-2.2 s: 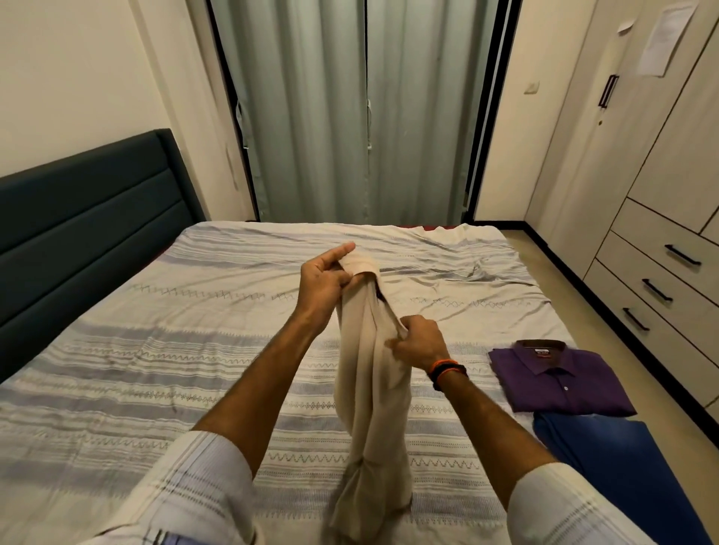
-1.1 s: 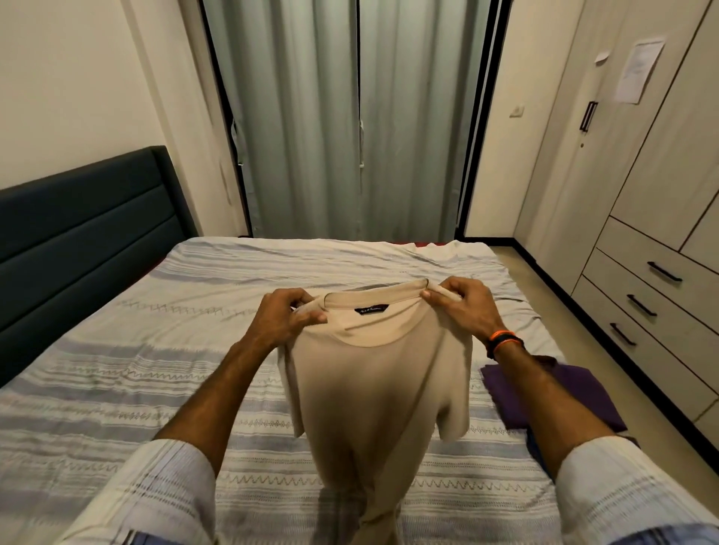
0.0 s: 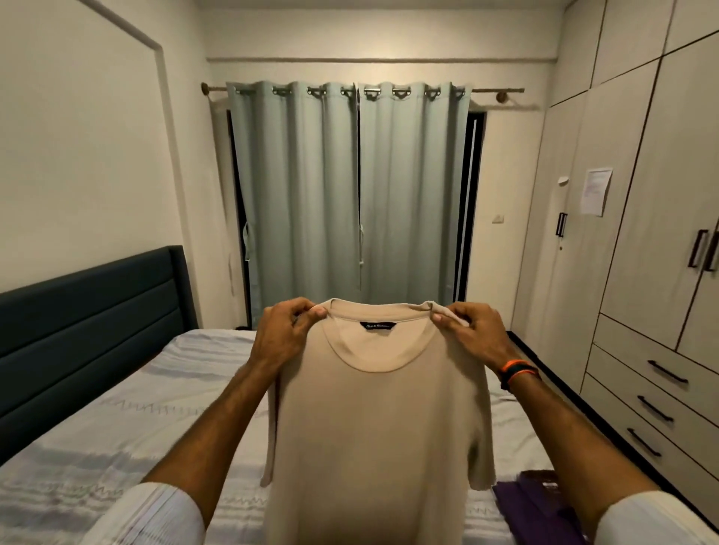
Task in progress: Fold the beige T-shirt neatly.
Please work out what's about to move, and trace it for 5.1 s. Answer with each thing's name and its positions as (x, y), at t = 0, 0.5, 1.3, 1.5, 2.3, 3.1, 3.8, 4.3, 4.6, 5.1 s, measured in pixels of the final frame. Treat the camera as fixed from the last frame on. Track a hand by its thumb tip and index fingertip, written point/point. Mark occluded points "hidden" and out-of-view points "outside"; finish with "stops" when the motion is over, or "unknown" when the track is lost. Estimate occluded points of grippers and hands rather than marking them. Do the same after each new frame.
beige T-shirt: (376, 429) (380, 415) (367, 426) (369, 434) (385, 452) (384, 471) (382, 481) (359, 469) (344, 476) (333, 485)
left hand: (324, 306)/(320, 313) (313, 286)/(312, 299) (313, 300)/(307, 318) (315, 309)/(313, 326) (364, 333)/(366, 353) (374, 367)/(376, 356) (376, 370)/(360, 372) (367, 348)/(361, 348) (364, 346)/(362, 341) (347, 348)/(346, 343)
right hand: (434, 313)/(442, 326) (432, 300)/(442, 314) (431, 305)/(448, 327) (429, 321)/(436, 332) (374, 336)/(378, 353) (373, 360)/(369, 361) (371, 367)/(372, 364) (399, 378)/(388, 377) (378, 397)/(372, 380) (381, 478)/(399, 453)

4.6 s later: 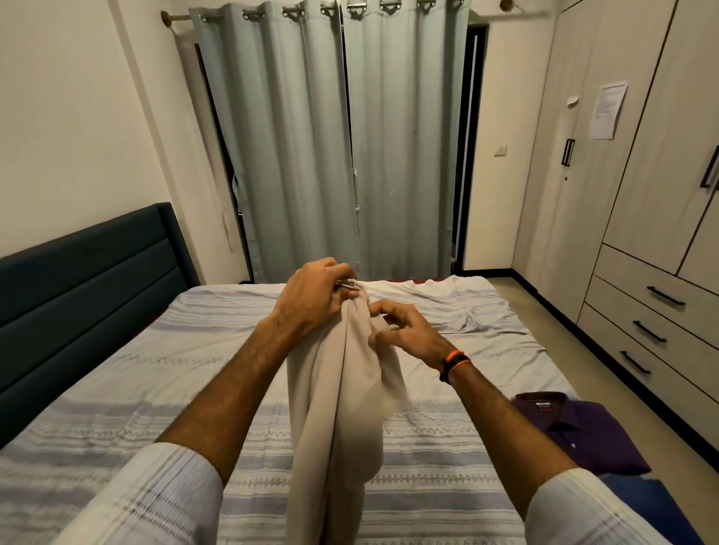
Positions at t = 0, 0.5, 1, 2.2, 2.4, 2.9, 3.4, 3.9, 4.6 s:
beige T-shirt: (339, 410) (330, 419) (327, 418) (328, 423) (331, 423) (331, 426) stops
left hand: (352, 287)/(351, 282) (334, 289)/(334, 285) (342, 284)/(339, 280) (331, 283)/(330, 278) (327, 282)/(327, 277) (332, 286)/(332, 282) (335, 287)/(331, 281) (319, 296)/(311, 290) (312, 290)/(303, 286)
right hand: (370, 336)/(364, 320) (377, 410)/(394, 386) (354, 371)/(356, 351) (356, 393)/(351, 372) (361, 373)/(375, 384) (347, 347)/(358, 335) (356, 349)/(347, 348) (363, 386)/(371, 385) (395, 413)/(410, 410)

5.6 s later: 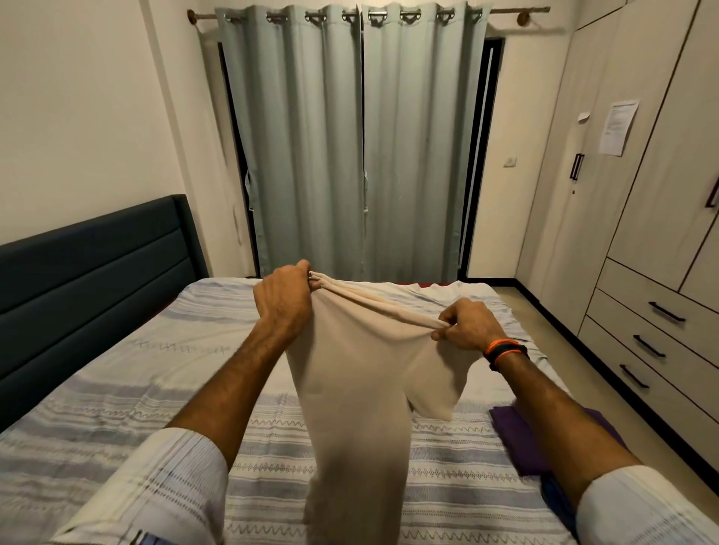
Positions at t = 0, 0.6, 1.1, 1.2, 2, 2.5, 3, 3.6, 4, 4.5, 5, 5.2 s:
beige T-shirt: (362, 399) (386, 388) (374, 369) (369, 372) (374, 381) (392, 277) (380, 414) outside outside outside outside outside
left hand: (320, 274)/(305, 279) (320, 284)/(303, 286) (321, 240)/(314, 244) (325, 244)/(316, 247) (329, 266)/(317, 270) (337, 214)/(334, 213) (311, 414)/(319, 399) outside outside outside outside outside
right hand: (432, 332)/(437, 330) (447, 311)/(446, 312) (455, 281)/(454, 294) (452, 287)/(452, 302) (440, 299)/(445, 316) (453, 232)/(449, 235) (440, 417)/(441, 423) outside outside outside outside outside

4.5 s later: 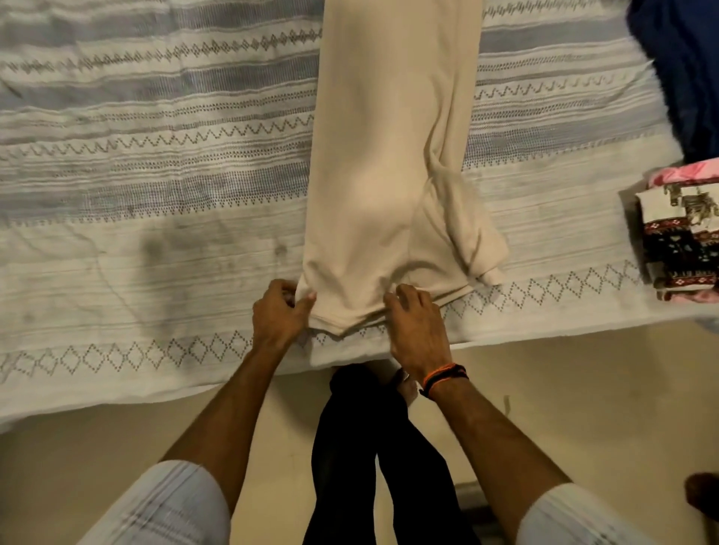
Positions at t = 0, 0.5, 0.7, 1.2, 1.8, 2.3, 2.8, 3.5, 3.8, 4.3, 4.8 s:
beige T-shirt: (388, 163) (389, 149) (392, 124) (425, 111) (411, 131) (400, 141) (400, 154) (399, 153) (397, 158) (400, 152) (399, 125)
left hand: (312, 293)/(298, 292) (318, 309)/(294, 280) (358, 311)/(337, 282) (439, 286)/(419, 264) (495, 227)/(481, 226) (437, 221)/(437, 224) (436, 231)/(441, 230) (461, 258)/(456, 239) (436, 289)/(424, 247) (431, 242)/(422, 218) (418, 205)/(411, 164)
right hand: (402, 334)/(393, 304) (398, 330)/(397, 307) (417, 333)/(419, 303) (506, 295)/(513, 277) (496, 246)/(504, 250) (488, 239)/(496, 231) (506, 201)/(510, 206) (482, 238)/(500, 232) (496, 244)/(507, 244) (482, 237)/(480, 200) (449, 193)/(445, 161)

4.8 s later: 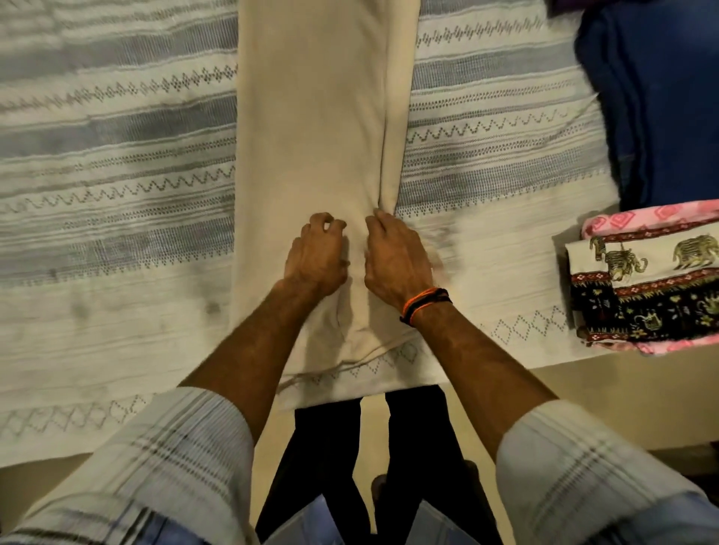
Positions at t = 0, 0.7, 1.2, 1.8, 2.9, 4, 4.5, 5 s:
beige T-shirt: (318, 185) (319, 169) (321, 137) (323, 90) (313, 175) (319, 218) (304, 228) (304, 225)
left hand: (344, 264)/(338, 218) (312, 171)/(311, 148) (321, 66)/(303, 22) (325, 6)/outside (351, 274)/(311, 213) (364, 379)/(369, 350) (298, 293)/(319, 321) (321, 335)/(316, 333)
right hand: (373, 255)/(371, 218) (369, 155)/(379, 135) (354, 63)/(371, 26) outside (377, 252)/(408, 217) (428, 321)/(432, 307) (318, 360)/(316, 326) (379, 328)/(391, 317)

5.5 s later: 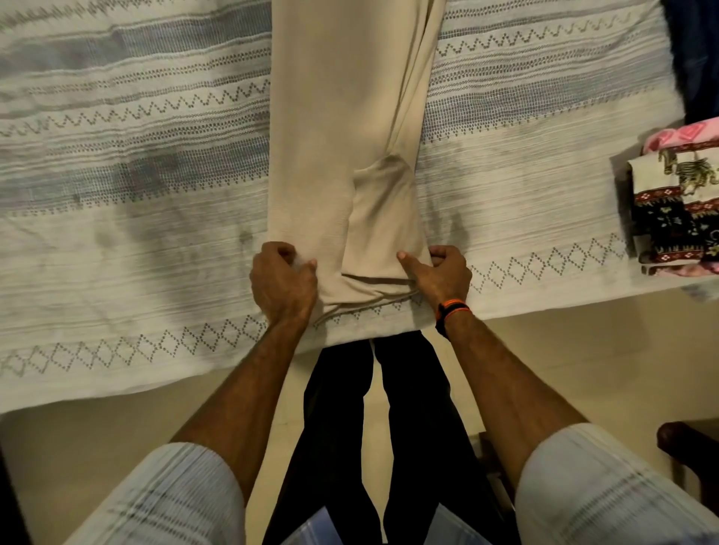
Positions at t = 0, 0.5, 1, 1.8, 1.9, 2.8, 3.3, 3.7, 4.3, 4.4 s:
beige T-shirt: (348, 140) (344, 148) (352, 152) (361, 190) (359, 192) (370, 63) (372, 48) (370, 47) (371, 26) (371, 27)
left hand: (316, 259)/(290, 249) (298, 253)/(284, 258) (296, 290)/(282, 286) (306, 337)/(291, 331) (306, 337)/(292, 330) (285, 126)/(292, 131) (346, 179)/(320, 101) (345, 156)/(323, 86) (388, 35)/(370, 13) (395, 22)/(380, 1)
right hand: (400, 249)/(428, 252) (400, 258)/(411, 257) (416, 283)/(430, 277) (421, 327)/(431, 320) (420, 327)/(429, 321) (445, 138)/(449, 139) (383, 166)/(417, 108) (392, 154)/(421, 107) (442, 41)/(463, 27) (452, 28)/(471, 16)

